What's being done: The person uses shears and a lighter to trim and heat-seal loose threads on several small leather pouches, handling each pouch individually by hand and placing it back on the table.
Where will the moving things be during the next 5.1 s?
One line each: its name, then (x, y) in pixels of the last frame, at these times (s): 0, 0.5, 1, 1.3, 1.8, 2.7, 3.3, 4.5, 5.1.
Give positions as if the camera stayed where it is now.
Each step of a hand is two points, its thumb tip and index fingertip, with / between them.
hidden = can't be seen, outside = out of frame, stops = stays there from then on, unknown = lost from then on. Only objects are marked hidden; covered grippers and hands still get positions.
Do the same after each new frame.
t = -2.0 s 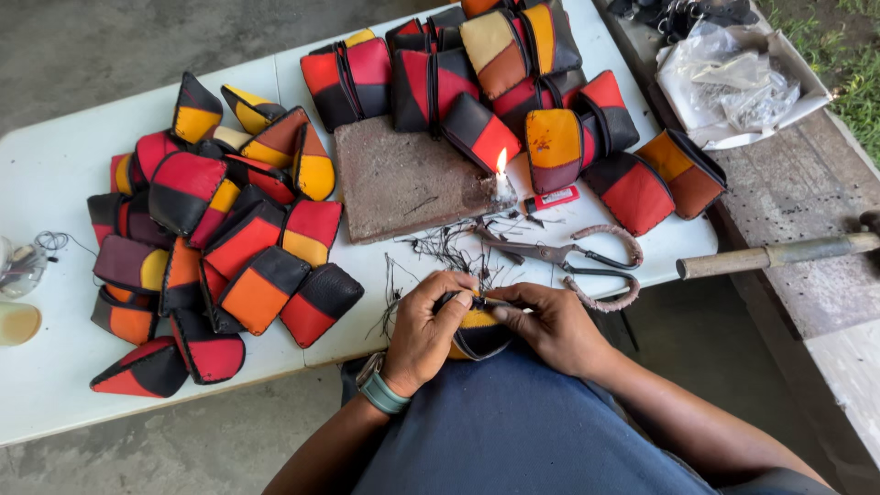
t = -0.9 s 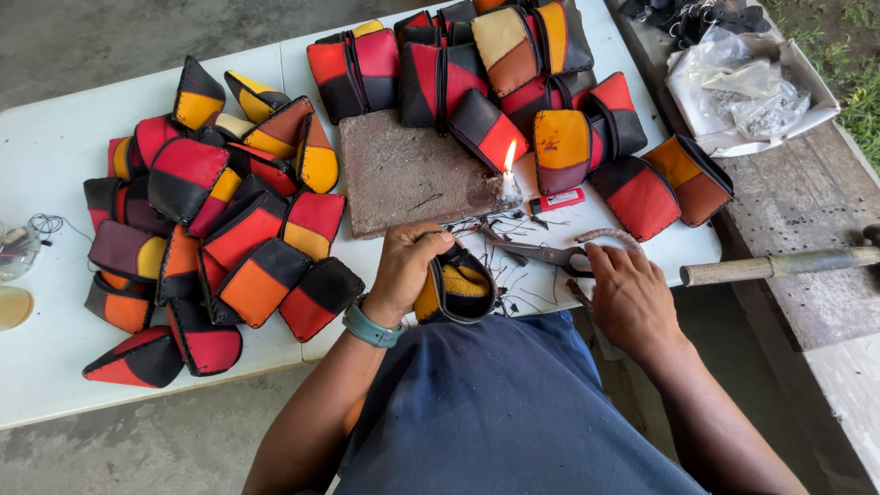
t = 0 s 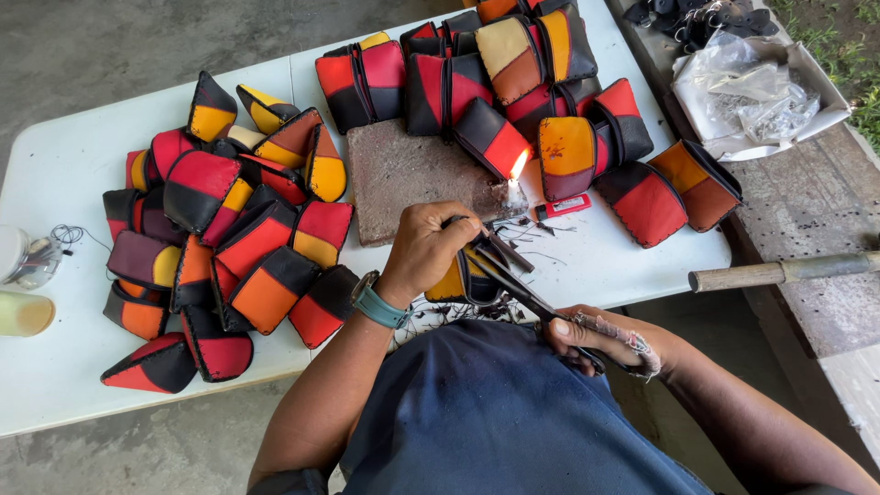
yellow and black leather pouch: (461, 279) (459, 284) (464, 294) (463, 289) (458, 290) (436, 284) (444, 257) (494, 296) (487, 246)
shears with wrapped handles: (543, 311) (545, 310) (542, 318) (547, 320) (540, 323) (583, 283) (580, 249) (577, 258) (577, 258)
left hand: (474, 222)/(480, 231) (473, 223)/(474, 241) (486, 236)/(475, 261) (478, 226)/(482, 251) (471, 229)/(479, 251) (428, 229)/(447, 245) (443, 257)/(411, 208) (495, 329)/(504, 256) (491, 245)/(485, 226)
right hand: (553, 321)/(569, 355) (567, 319)/(571, 360) (570, 320)/(570, 363) (574, 322)/(576, 369) (552, 333)/(574, 366) (612, 319)/(619, 287) (609, 271)/(611, 239) (528, 281)/(500, 273) (491, 276)/(502, 231)

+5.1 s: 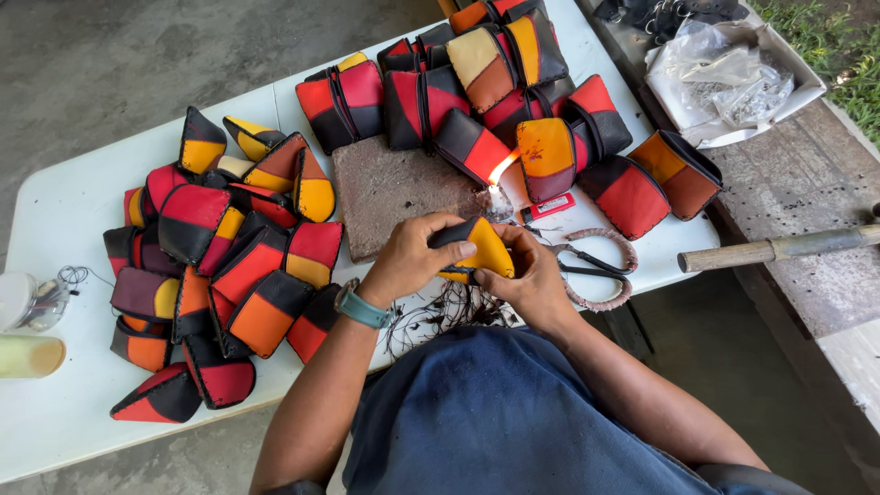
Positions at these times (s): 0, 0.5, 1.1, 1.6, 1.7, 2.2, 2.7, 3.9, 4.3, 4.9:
yellow and black leather pouch: (472, 249) (468, 226) (466, 214) (467, 213) (468, 214) (463, 217) (467, 214) (465, 241) (466, 234) (451, 238)
left hand: (474, 247)/(469, 229) (472, 218)/(473, 211) (471, 204)/(477, 197) (473, 205)/(480, 197) (474, 203)/(481, 196) (470, 206)/(477, 198) (474, 204)/(480, 198) (472, 223)/(456, 223) (447, 222)/(466, 201) (445, 273)/(440, 193)
right hand: (477, 278)/(486, 234) (464, 251)/(482, 217) (459, 238)/(477, 208) (461, 235)/(480, 208) (462, 234)/(482, 207) (458, 239)/(478, 210) (462, 236)/(481, 208) (457, 262)/(477, 224) (463, 266)/(481, 225) (455, 269)/(472, 220)

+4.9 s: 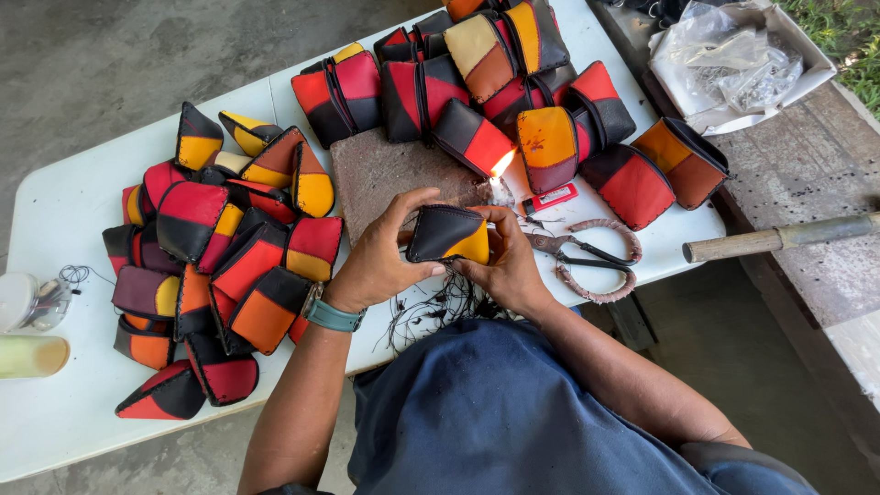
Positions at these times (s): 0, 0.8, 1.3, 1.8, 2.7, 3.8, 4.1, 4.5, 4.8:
yellow and black leather pouch: (448, 235) (422, 240) (430, 235) (438, 256) (441, 250) (448, 276) stops
left hand: (443, 272)/(435, 190) (402, 261)/(407, 200) (402, 252)/(427, 226) (439, 272)/(439, 208) (440, 271)/(430, 210) (448, 257)/(434, 259) (425, 259)/(439, 265) (426, 254)/(441, 260) (435, 252)/(432, 264)
right hand: (454, 266)/(470, 215) (451, 282)/(474, 219) (450, 281)/(467, 211) (455, 273)/(456, 233) (466, 289)/(463, 223) (458, 308)/(452, 250) (460, 304)/(452, 248) (458, 308)/(450, 250) (456, 311)/(448, 251)

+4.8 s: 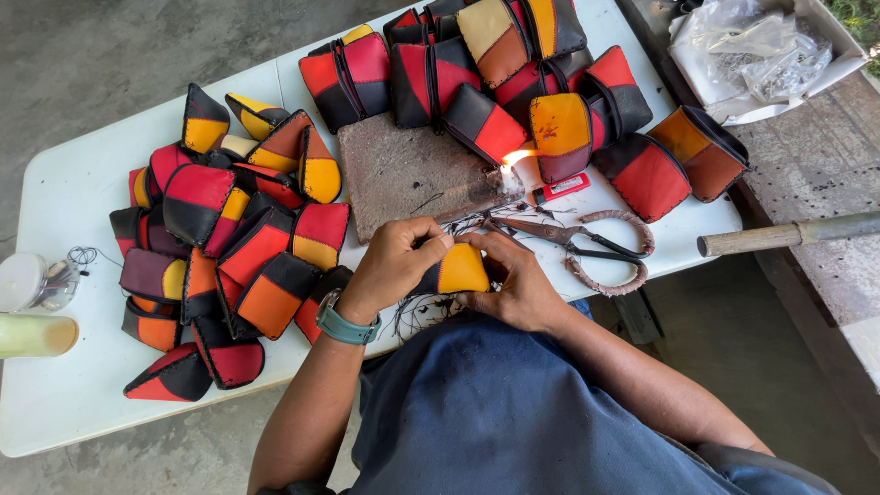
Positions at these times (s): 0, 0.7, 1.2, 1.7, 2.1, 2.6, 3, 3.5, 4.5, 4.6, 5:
yellow and black leather pouch: (454, 269) (461, 228) (474, 203) (471, 202) (471, 201) (471, 201) (471, 202) (477, 211) (489, 248) (488, 244) (441, 222)
left hand: (444, 242)/(440, 254) (471, 252)/(466, 195) (488, 217)/(491, 198) (487, 213)/(485, 199) (487, 214)/(485, 200) (488, 210)/(489, 198) (485, 212)/(485, 199) (487, 234)/(491, 171) (469, 272)/(453, 255) (465, 265)/(452, 212) (418, 237)/(395, 198)
right hand: (465, 302)/(457, 241) (473, 262)/(473, 217) (490, 227)/(490, 195) (490, 221)/(490, 195) (489, 224)/(489, 195) (490, 221)/(490, 192) (489, 222)/(490, 196) (491, 244)/(488, 204) (480, 263)/(482, 221) (483, 260)/(484, 220) (464, 267)/(477, 205)

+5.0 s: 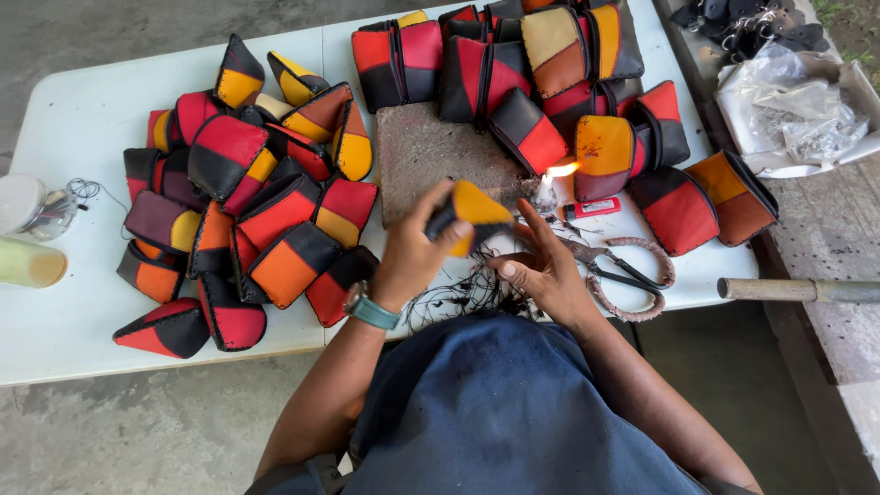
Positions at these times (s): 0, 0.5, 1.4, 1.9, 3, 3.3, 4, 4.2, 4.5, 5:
yellow and black leather pouch: (467, 216) (256, 125) (306, 155) stops
red and black leather pouch: (375, 67) (375, 67) (375, 67) (373, 35) (374, 186) (434, 232) (484, 292) (507, 282) (510, 297) (510, 318)
crimson and black leather pouch: (422, 59) (422, 59) (422, 59) (418, 34) (480, 237) (487, 237) stops
left hand: (466, 226)/(445, 183) (285, 141)/(257, 106) (424, 48)/outside (397, 39)/(387, 29) (410, 209)/(363, 138) (436, 235)/(427, 178) (497, 294)/(467, 205) (532, 314)/(507, 231) (517, 296)/(519, 235) (506, 282)/(509, 282)
right hand: (504, 264)/(522, 206) (498, 260)/(504, 215) (499, 257)/(498, 222) (496, 262)/(496, 229) (464, 294)/(456, 244) (474, 293)/(479, 245) (500, 288)/(514, 245) (509, 293)/(527, 246) (528, 285)/(529, 254) (531, 295)/(534, 291)

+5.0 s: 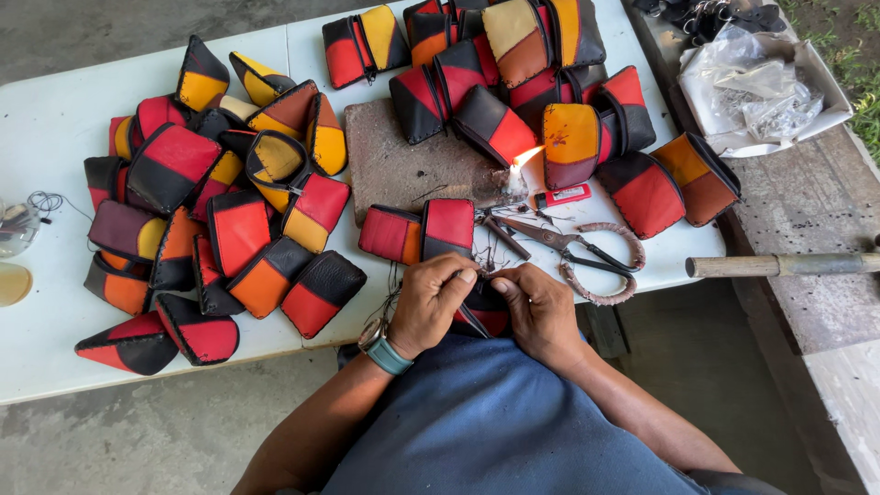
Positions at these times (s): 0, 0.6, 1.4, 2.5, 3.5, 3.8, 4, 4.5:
left hand: (470, 272)/(474, 272) (480, 290)/(479, 267) (481, 305)/(498, 251) (475, 284)/(479, 292) (472, 284)/(480, 288) (473, 269)/(469, 289) (469, 269)/(464, 291) (477, 270)/(475, 292)
right hand: (497, 283)/(500, 280) (485, 303)/(494, 259) (486, 293)/(498, 261) (483, 307)/(486, 287) (494, 306)/(493, 300) (488, 298)/(501, 283) (498, 303)/(486, 279) (505, 305)/(497, 284)

